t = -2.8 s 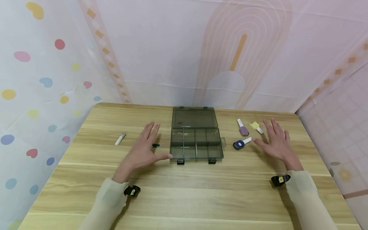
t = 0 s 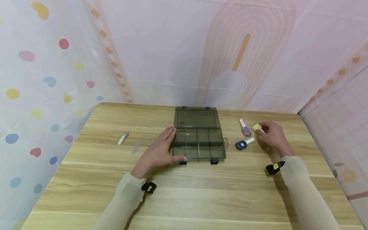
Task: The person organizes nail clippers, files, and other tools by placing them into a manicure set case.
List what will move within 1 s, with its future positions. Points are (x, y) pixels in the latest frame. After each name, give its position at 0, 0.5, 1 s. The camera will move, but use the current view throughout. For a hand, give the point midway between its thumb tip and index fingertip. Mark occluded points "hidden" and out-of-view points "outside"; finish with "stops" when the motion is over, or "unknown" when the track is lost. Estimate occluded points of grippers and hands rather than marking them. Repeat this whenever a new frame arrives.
yellow nail polish bottle: (258, 128) (255, 127) (246, 126)
right hand: (248, 126) (246, 126) (236, 126)

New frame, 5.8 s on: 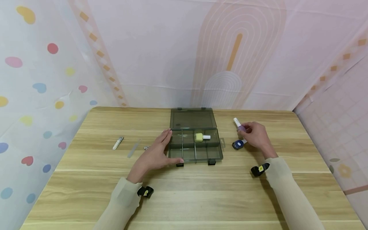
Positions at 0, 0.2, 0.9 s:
purple nail polish bottle: (240, 127) (239, 126) (229, 126)
right hand: (231, 128) (230, 128) (221, 127)

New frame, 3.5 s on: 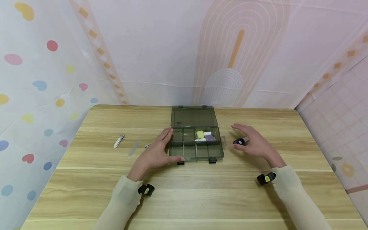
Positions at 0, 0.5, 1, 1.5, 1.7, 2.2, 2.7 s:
dark blue nail polish bottle: (241, 141) (241, 142) (241, 141) (238, 137) (236, 135) (227, 131) (217, 129)
right hand: (223, 135) (228, 141) (229, 141) (227, 137) (224, 135) (215, 132) (205, 130)

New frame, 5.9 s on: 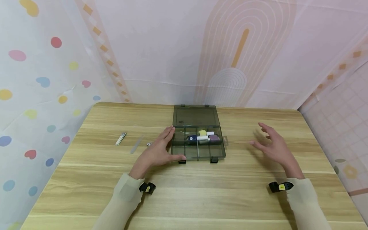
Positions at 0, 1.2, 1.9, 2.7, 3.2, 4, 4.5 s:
small clear false nail tip: hidden hidden (267, 147) (259, 143) (252, 139) (230, 137) (212, 138)
right hand: (245, 132) (258, 144) (258, 144) (251, 140) (242, 137) (221, 134) (204, 137)

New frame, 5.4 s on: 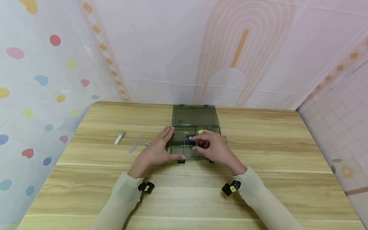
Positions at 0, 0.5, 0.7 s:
right hand: (184, 144) (186, 141) (191, 139)

